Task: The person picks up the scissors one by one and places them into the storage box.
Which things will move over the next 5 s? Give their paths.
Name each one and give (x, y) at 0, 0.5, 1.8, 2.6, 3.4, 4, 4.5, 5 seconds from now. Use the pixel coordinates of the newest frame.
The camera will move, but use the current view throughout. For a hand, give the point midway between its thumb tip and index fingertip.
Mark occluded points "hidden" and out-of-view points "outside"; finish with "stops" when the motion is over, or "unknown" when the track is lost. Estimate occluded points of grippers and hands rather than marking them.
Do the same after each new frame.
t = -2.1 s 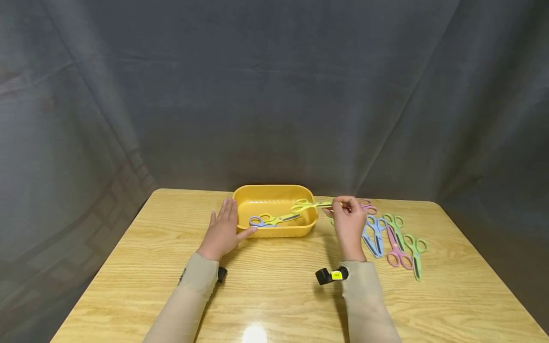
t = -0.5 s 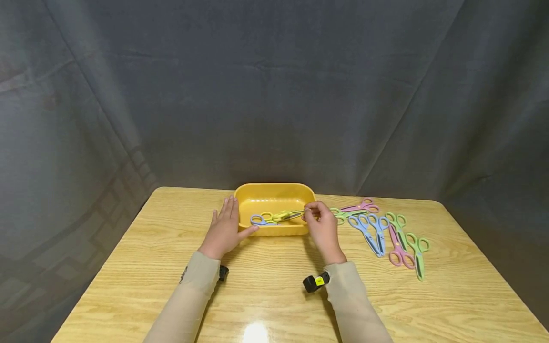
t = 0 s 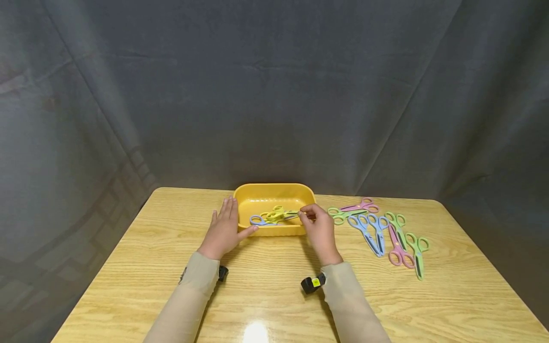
right hand: (303, 213) (298, 217) (295, 217) (297, 216) (296, 213) (315, 205) (332, 208) (333, 215)

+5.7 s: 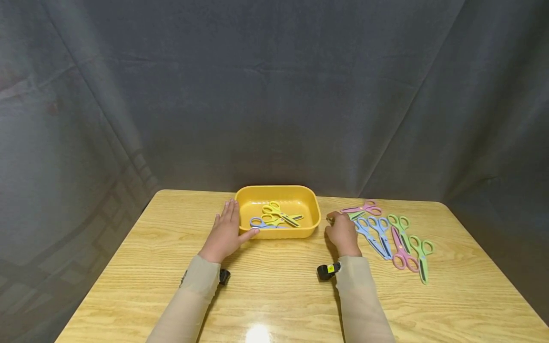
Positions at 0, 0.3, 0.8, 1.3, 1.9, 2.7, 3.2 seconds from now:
green scissors: (350, 217) (349, 218) (350, 220) (351, 218) (337, 213) (346, 202) (348, 203)
right hand: (334, 224) (334, 225) (334, 227) (333, 225) (338, 210) (353, 198) (361, 191)

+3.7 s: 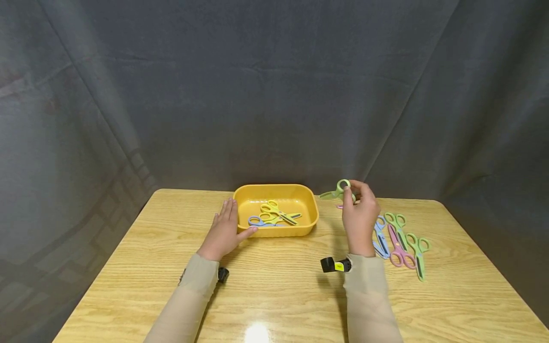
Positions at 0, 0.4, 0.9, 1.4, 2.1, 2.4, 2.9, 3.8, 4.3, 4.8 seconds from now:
green scissors: (335, 193) (327, 193) (315, 199) (309, 206) (299, 215) stops
right hand: (353, 185) (343, 187) (327, 193) (316, 200) (302, 210) (297, 214) (291, 215) (293, 216) (308, 208) (330, 203)

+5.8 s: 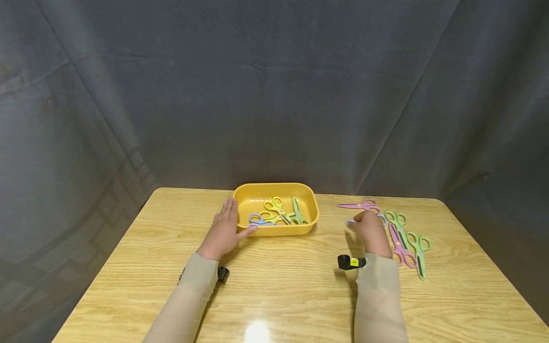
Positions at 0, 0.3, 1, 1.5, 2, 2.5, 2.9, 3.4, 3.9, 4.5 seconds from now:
right hand: (358, 229) (365, 233) (371, 238) (374, 238) (366, 237) (361, 237) (360, 238) (361, 231) (357, 228) (355, 217)

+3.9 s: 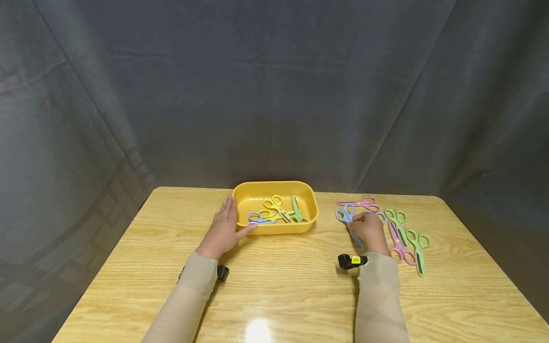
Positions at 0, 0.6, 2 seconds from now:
blue scissors: (350, 224) (347, 214) (333, 202)
right hand: (356, 226) (354, 215) (341, 202)

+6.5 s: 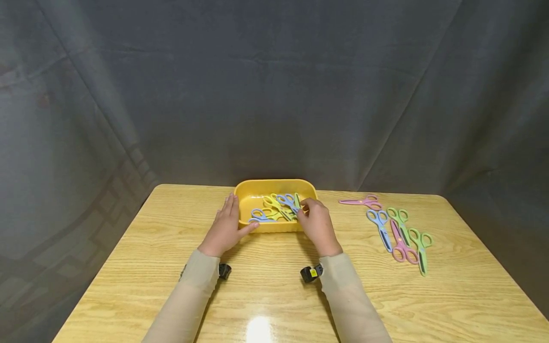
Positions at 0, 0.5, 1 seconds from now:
right hand: (303, 208) (310, 204) (328, 201)

